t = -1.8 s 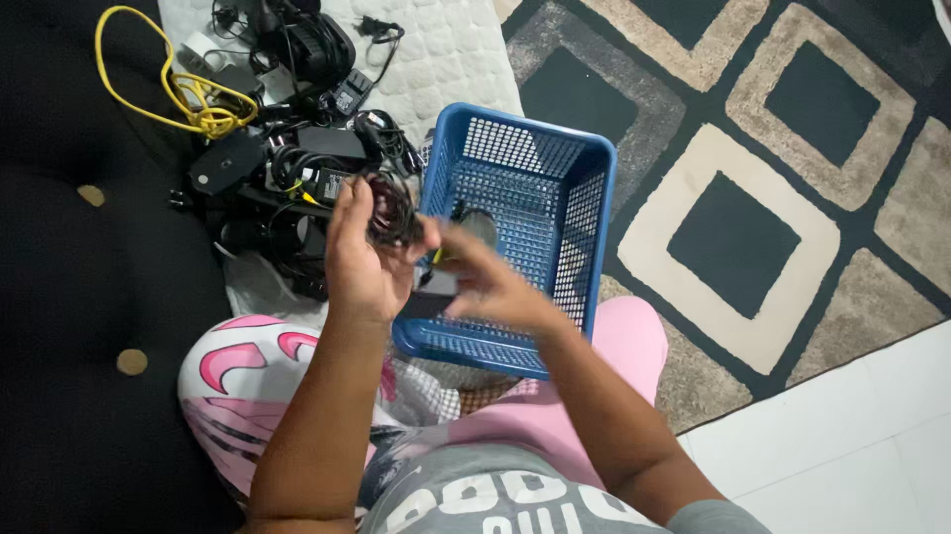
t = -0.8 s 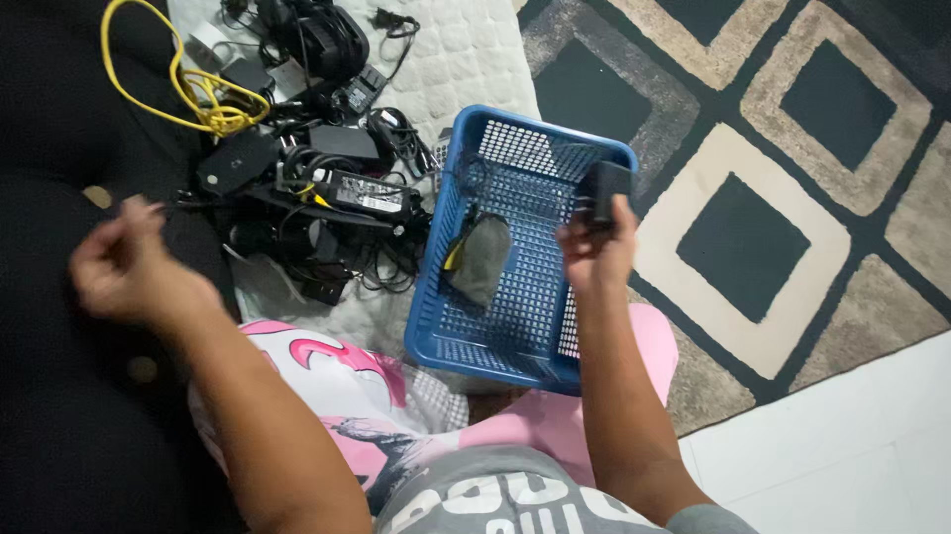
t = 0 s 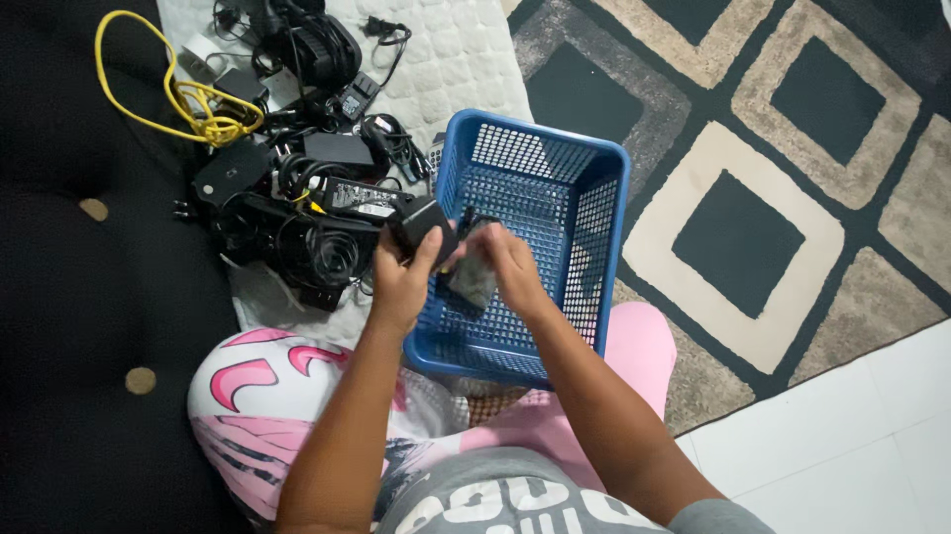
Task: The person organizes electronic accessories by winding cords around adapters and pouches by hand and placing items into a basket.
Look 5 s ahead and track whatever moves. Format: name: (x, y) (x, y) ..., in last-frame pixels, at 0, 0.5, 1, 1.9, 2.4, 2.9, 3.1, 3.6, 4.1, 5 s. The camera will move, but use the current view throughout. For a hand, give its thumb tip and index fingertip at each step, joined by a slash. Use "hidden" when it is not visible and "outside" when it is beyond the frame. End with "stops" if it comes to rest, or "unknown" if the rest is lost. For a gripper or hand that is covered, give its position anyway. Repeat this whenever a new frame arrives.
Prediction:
black power adapter with thin cord: (423, 230) (438, 249) (420, 250) (402, 246) (401, 255) (411, 252) (386, 238) (412, 253) (418, 253) (410, 249)
gray and yellow cleaning cloth: (474, 271) (501, 236) (409, 256) (361, 270) (369, 302) (389, 289) (384, 299) (386, 311) (379, 294) (409, 262)
left hand: (436, 232)/(433, 214) (408, 227)/(437, 208) (401, 239)/(430, 214) (379, 233)/(409, 202) (374, 237)/(412, 207) (397, 237)/(413, 212) (377, 224)/(384, 203) (395, 234)/(424, 228) (390, 239)/(421, 228) (404, 249)/(394, 227)
right hand: (486, 231)/(463, 236) (509, 252)/(506, 212) (426, 253)/(410, 205) (408, 246)/(385, 193) (407, 248)/(386, 200) (443, 256)/(415, 207) (436, 279)/(416, 219) (449, 271)/(430, 215) (449, 258)/(435, 199) (449, 237)/(432, 215)

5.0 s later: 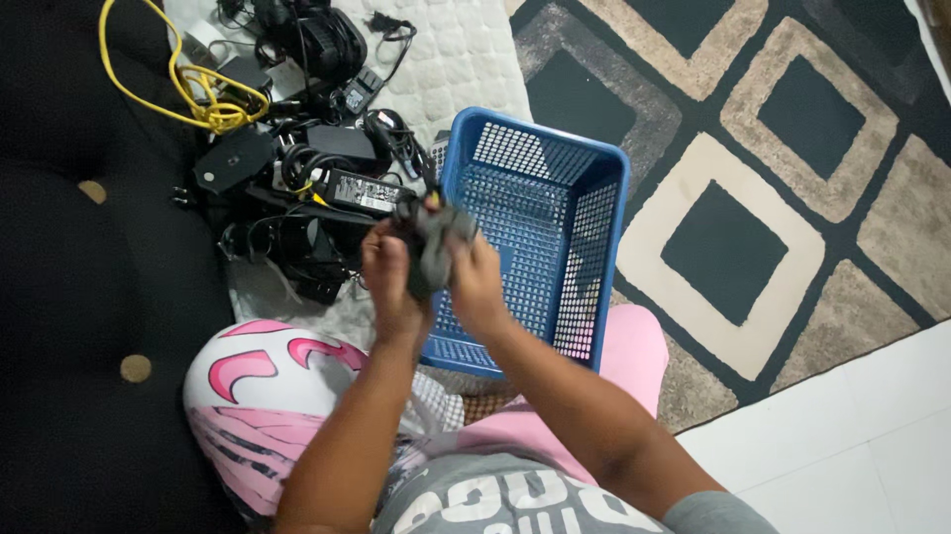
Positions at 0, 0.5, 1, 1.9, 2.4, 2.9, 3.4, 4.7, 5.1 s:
black power adapter with thin cord: (410, 245) (410, 266) (415, 262) (416, 247) (435, 261) (429, 264) (418, 247) (449, 320) (451, 353)
gray and yellow cleaning cloth: (437, 242) (422, 257) (432, 261) (440, 250) (448, 250) (440, 252) (471, 236) (547, 242) (549, 242)
left hand: (404, 244)/(394, 222) (379, 242)/(417, 216) (392, 239)/(431, 218) (381, 238)/(437, 216) (413, 236)/(444, 221) (408, 240)/(438, 215) (385, 231)/(417, 213) (474, 340)/(464, 301) (489, 301)/(483, 299)
right hand: (449, 233)/(432, 210) (438, 265)/(418, 216) (446, 260)/(425, 215) (451, 259)/(436, 221) (450, 238)/(432, 203) (451, 257)/(434, 215) (473, 245)/(460, 230) (576, 212)/(550, 212) (578, 203)/(553, 203)

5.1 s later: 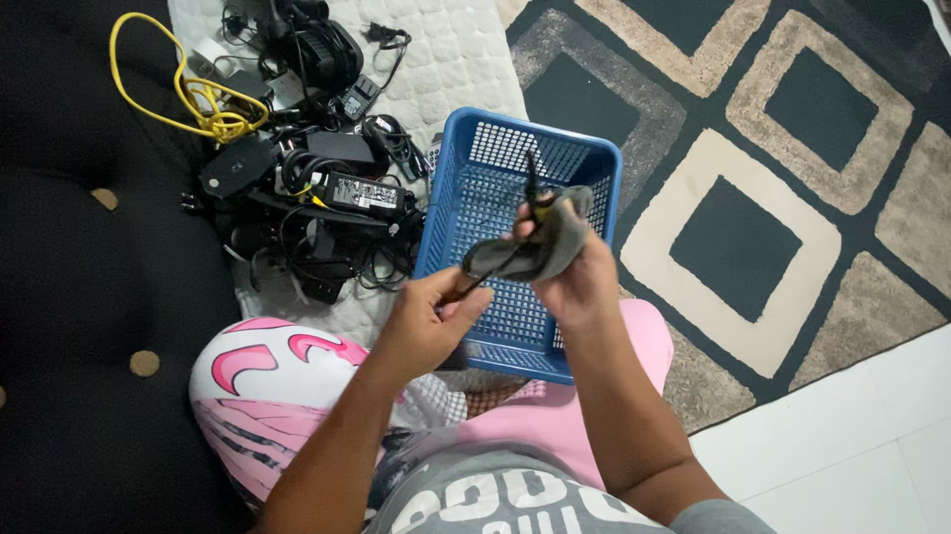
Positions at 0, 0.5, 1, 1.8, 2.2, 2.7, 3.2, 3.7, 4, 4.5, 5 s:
black power adapter with thin cord: (450, 353) (410, 335) (491, 360) (518, 343) (505, 330) (504, 326) (495, 328) (464, 304) (422, 315) (303, 303) (452, 280)
gray and yellow cleaning cloth: (544, 242) (616, 203) (512, 293) (544, 274) (539, 271) (563, 270) (529, 244) (592, 215) (630, 204) (683, 195) (507, 261)
left hand: (486, 301)/(481, 299) (423, 317)/(415, 329) (450, 241)/(513, 265) (111, 194)/(162, 210) (375, 219)/(429, 228) (236, 172)/(265, 171) (488, 256)/(495, 275) (492, 272)/(492, 280) (415, 271)/(416, 277) (283, 240)/(288, 252) (474, 275)/(466, 266)
right hand: (571, 202)/(546, 203) (641, 169)/(630, 164) (508, 257)/(483, 272) (543, 262)/(532, 269) (537, 252)/(521, 264) (568, 252)/(545, 255) (550, 212)/(528, 211) (617, 190)/(602, 183) (655, 179)/(647, 171) (731, 178)/(716, 171) (532, 227)/(501, 228)

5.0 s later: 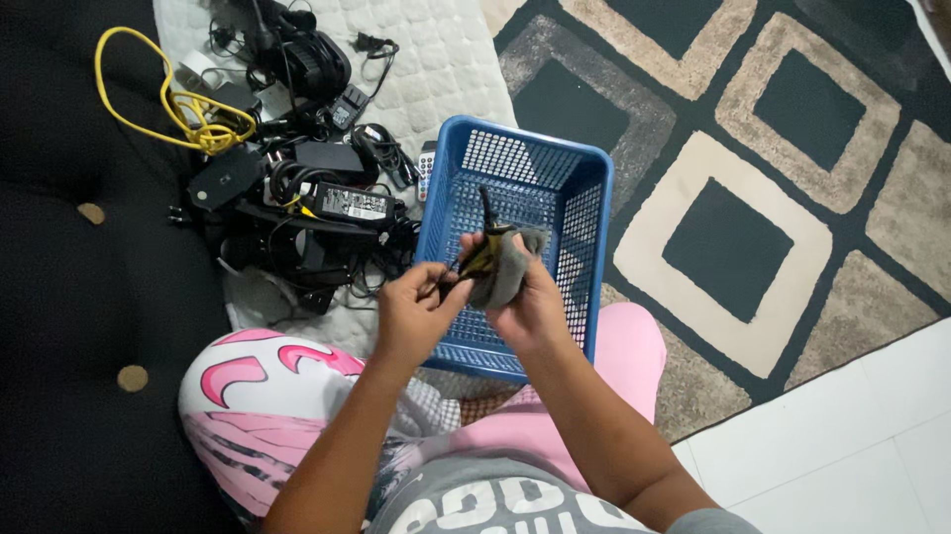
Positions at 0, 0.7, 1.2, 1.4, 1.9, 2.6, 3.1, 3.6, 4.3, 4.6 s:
black power adapter with thin cord: (444, 286) (380, 312) (363, 274) (437, 262) (402, 242) (373, 301) (379, 309) (420, 264) (379, 315) (379, 312)
gray and yellow cleaning cloth: (499, 267) (594, 209) (562, 239) (501, 265) (525, 251) (507, 261) (501, 260) (503, 265) (532, 249) (500, 258)
left hand: (466, 281)/(458, 273) (256, 275)/(247, 318) (347, 243)/(353, 251) (449, 264)/(449, 265) (421, 248)/(410, 282) (457, 274)/(454, 262) (486, 290)/(466, 289) (456, 263)/(433, 286) (405, 255)/(401, 253) (475, 267)/(461, 267)
right hand: (522, 233)/(492, 234) (627, 182)/(615, 175) (605, 207)/(581, 203) (530, 232)/(506, 233) (552, 216)/(530, 218) (530, 226)/(505, 226) (513, 233)/(485, 227) (525, 218)/(505, 221) (565, 210)/(542, 214) (504, 237)/(489, 238)

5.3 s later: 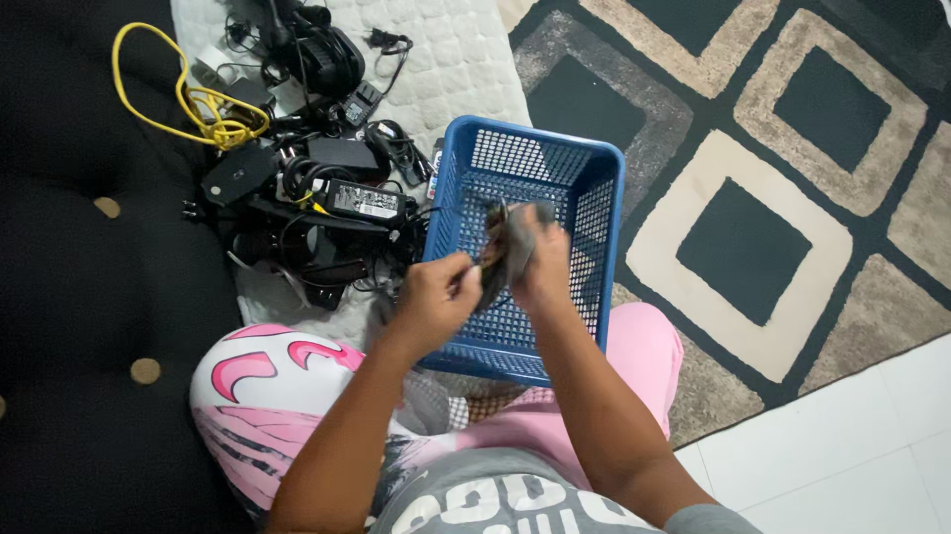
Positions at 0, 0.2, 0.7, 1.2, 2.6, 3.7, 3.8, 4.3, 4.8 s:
black power adapter with thin cord: (389, 300) (385, 296) (390, 302) (418, 245) (393, 257) (388, 279) (385, 278) (403, 258) (396, 258)
gray and yellow cleaning cloth: (508, 249) (538, 239) (524, 240) (454, 276) (455, 285) (473, 292) (482, 295) (451, 266) (450, 276)
left hand: (478, 270)/(465, 280) (459, 266)/(445, 286) (484, 287)/(468, 297) (434, 243)/(432, 262) (421, 228)/(415, 234) (334, 192)/(349, 196) (286, 189)/(305, 192) (428, 232)/(437, 219) (436, 237)/(436, 236)
right hand: (528, 205)/(515, 215) (583, 198)/(536, 199) (522, 234)/(534, 186) (439, 274)/(447, 239) (438, 287)/(440, 263) (469, 303)/(463, 279) (477, 304)/(475, 283) (438, 258)/(442, 248) (441, 274)/(438, 253)

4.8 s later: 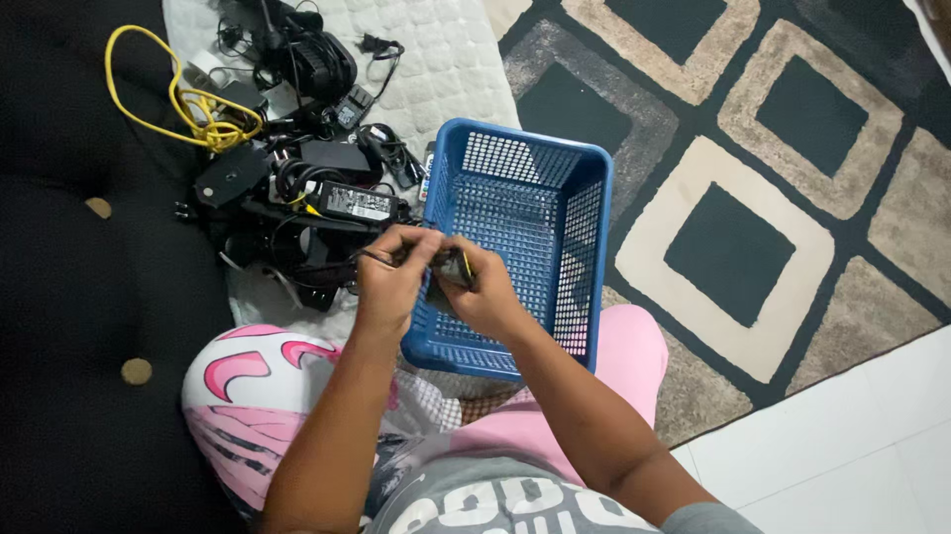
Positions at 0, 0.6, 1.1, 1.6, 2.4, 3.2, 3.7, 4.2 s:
black power adapter with thin cord: (394, 258) (394, 260) (380, 290) (384, 305) (375, 312) (441, 344) (477, 346) (495, 291)
gray and yellow cleaning cloth: (449, 274) (449, 276) (455, 305) (454, 287) (464, 248) (345, 223) stops
left hand: (434, 238)/(433, 237) (428, 234)/(435, 234) (321, 195)/(332, 200) (357, 214)/(381, 216) (269, 221)/(314, 210) (276, 204)/(313, 164) (409, 281)/(379, 250) (469, 307)/(466, 298)
right hand: (439, 274)/(435, 253) (440, 264)/(440, 253) (444, 301)/(438, 287) (436, 276)/(428, 266) (471, 216)/(468, 206) (418, 289)/(408, 309) (469, 267)/(445, 294) (557, 209)/(516, 180)

